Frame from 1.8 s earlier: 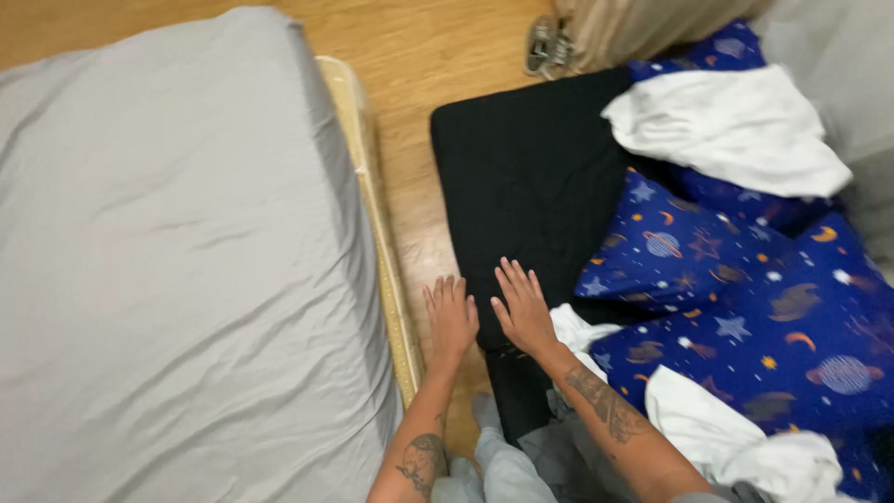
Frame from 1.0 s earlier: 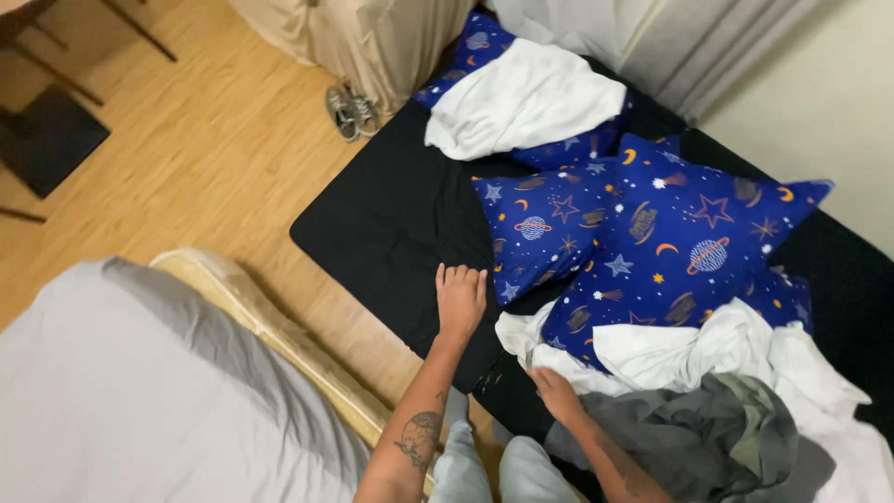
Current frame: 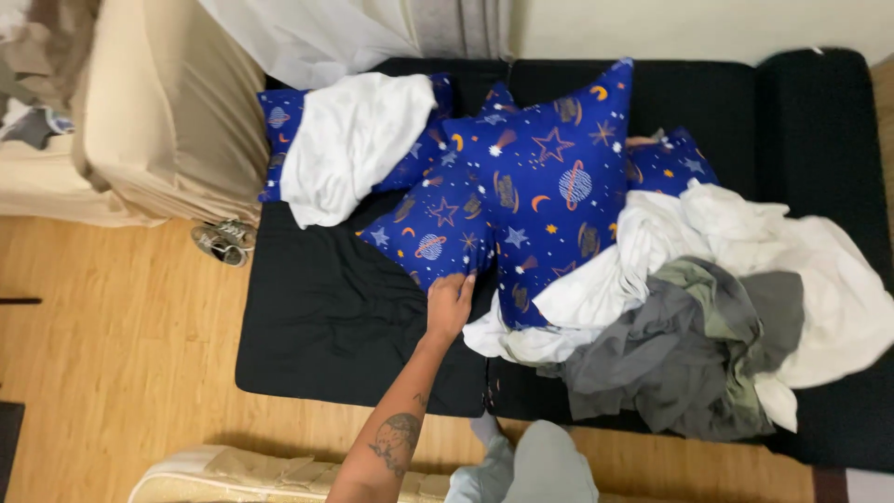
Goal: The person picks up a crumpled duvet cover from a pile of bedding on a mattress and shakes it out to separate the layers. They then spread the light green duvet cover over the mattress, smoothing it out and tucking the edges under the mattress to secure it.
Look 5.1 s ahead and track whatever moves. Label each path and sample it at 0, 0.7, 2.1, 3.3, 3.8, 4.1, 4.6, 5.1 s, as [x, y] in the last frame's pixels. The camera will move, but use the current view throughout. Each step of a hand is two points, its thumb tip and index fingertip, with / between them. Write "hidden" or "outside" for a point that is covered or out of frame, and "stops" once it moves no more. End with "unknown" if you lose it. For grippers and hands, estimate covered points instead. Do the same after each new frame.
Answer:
grey and light green duvet cover: [677, 349] [704, 360] [691, 371] [587, 360] [419, 289] [451, 249] [554, 393] [530, 419]
left hand: [472, 277]/[468, 292] [571, 313]/[570, 311] [542, 252]/[564, 249] [366, 250]/[378, 213] [147, 256]/[102, 257] [250, 233]/[248, 164] [458, 291]/[487, 269] [584, 337]/[607, 290]
right hand: [582, 481]/[581, 470] [685, 312]/[723, 292] [607, 288]/[624, 273] [754, 263]/[726, 240] unknown

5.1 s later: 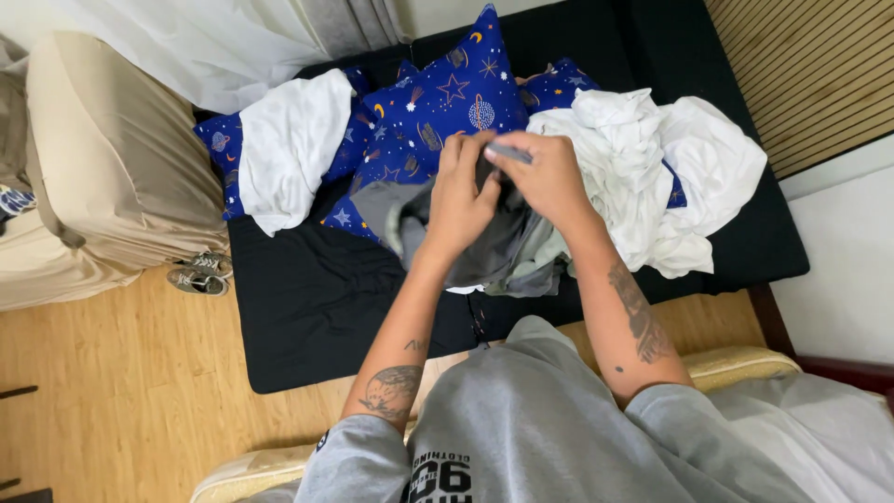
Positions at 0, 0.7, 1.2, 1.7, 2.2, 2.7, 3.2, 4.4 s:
grey and light green duvet cover: [468, 231] [485, 251] [503, 247] [521, 244] [539, 246] [596, 231] [609, 277] outside
left hand: [494, 179]/[495, 138] [491, 225]/[482, 229] [527, 280]/[523, 282] [579, 259]/[575, 232] [520, 222]/[529, 207] [595, 185]/[608, 191] [711, 302]/[728, 289] outside
right hand: [492, 153]/[491, 141] [570, 224]/[557, 212] [594, 201]/[594, 176] [589, 223]/[575, 212] [641, 191]/[625, 192] [756, 227]/[736, 209] [791, 325]/[762, 315] outside

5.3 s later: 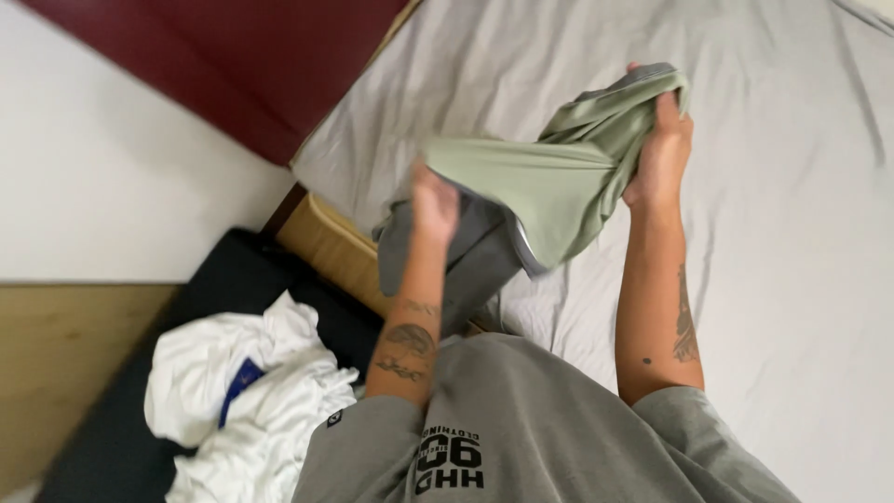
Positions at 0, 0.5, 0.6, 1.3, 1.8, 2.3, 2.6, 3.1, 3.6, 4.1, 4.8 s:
grey and light green duvet cover: [517, 196] [547, 187] [565, 190] [618, 224] [607, 223] [625, 234] [631, 223] [613, 176] [669, 169] [649, 191] [622, 196]
left hand: [424, 159]/[440, 143] [470, 61]/[471, 35] [444, 47]/[447, 23] [406, 76]/[419, 65] [553, 124]/[548, 107] [638, 123]/[647, 105] [650, 105]/[663, 86] [592, 73]/[601, 54] [667, 161]/[682, 153] [720, 120]/[733, 111] [611, 93]/[638, 68]
right hand: [663, 81]/[630, 68] [769, 129]/[754, 127] [834, 165]/[810, 152] outside [771, 193]/[827, 187] [658, 222]/[692, 194] [671, 192]/[689, 179] [647, 138]/[708, 123] [761, 135]/[757, 109] [711, 138]/[729, 127] [737, 213]/[750, 192]

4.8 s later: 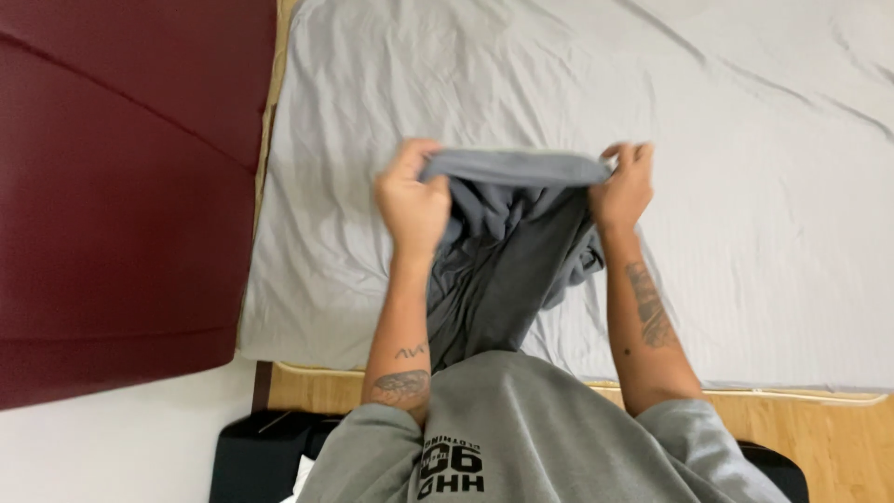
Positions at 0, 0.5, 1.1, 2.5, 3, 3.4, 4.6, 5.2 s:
grey and light green duvet cover: [510, 231] [548, 150] [510, 236] [513, 243] [494, 249] [508, 261] [555, 220] [554, 236]
left hand: [439, 174]/[443, 151] [347, 160]/[328, 112] [541, 194]/[540, 120] [420, 222]/[422, 202] [547, 240]/[532, 193] [537, 210]/[554, 188] [385, 151]/[363, 135] [495, 180]/[495, 185]

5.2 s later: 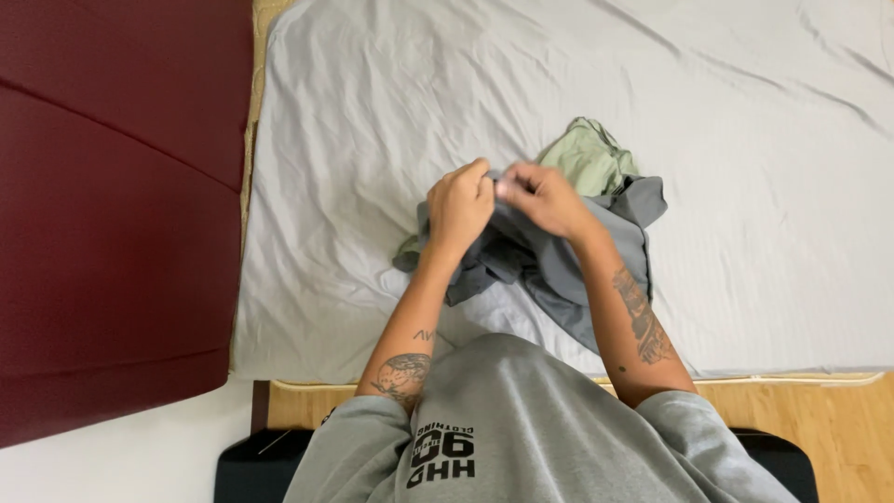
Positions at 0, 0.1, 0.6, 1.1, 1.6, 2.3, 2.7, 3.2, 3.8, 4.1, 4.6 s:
grey and light green duvet cover: [545, 231] [543, 231] [531, 235] [518, 251] [330, 240] [373, 267] [328, 265] [338, 251] [364, 254] [376, 247] [376, 235]
left hand: [482, 178]/[483, 183] [469, 187]/[469, 194] [435, 178]/[440, 191] [459, 250]/[450, 240] [78, 140]/[85, 139] [272, 228]/[288, 208] [113, 197]/[137, 199] [171, 198]/[168, 170] [287, 197]/[292, 195] [269, 197]/[273, 193] [245, 206]/[249, 193]
right hand: [503, 192]/[506, 193] [503, 219]/[515, 221] [528, 229]/[548, 223] [551, 260]/[565, 257] [248, 251]/[274, 236] [278, 231]/[282, 213] [271, 244]/[290, 229] [316, 216]/[318, 199] [353, 211]/[363, 197] [416, 196]/[416, 182] [510, 166]/[494, 144]

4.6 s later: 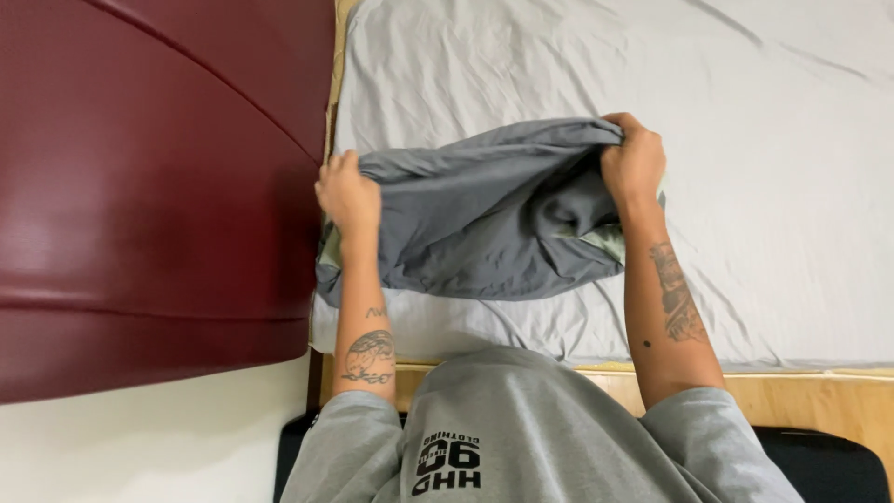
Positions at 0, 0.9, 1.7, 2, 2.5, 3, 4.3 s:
grey and light green duvet cover: [482, 210] [514, 229] [527, 225] [535, 230] [635, 217] [690, 194] [732, 141]
left hand: [358, 177]/[363, 165] [589, 147]/[584, 148] [594, 143]/[598, 113] [645, 145]/[656, 128] [760, 145]/[753, 149] [580, 160]/[592, 139] [635, 40]/[657, 13]
right hand: [621, 144]/[604, 122] [614, 146]/[602, 128] [667, 133]/[646, 116] [678, 148]/[670, 128] outside/[892, 95] outside outside

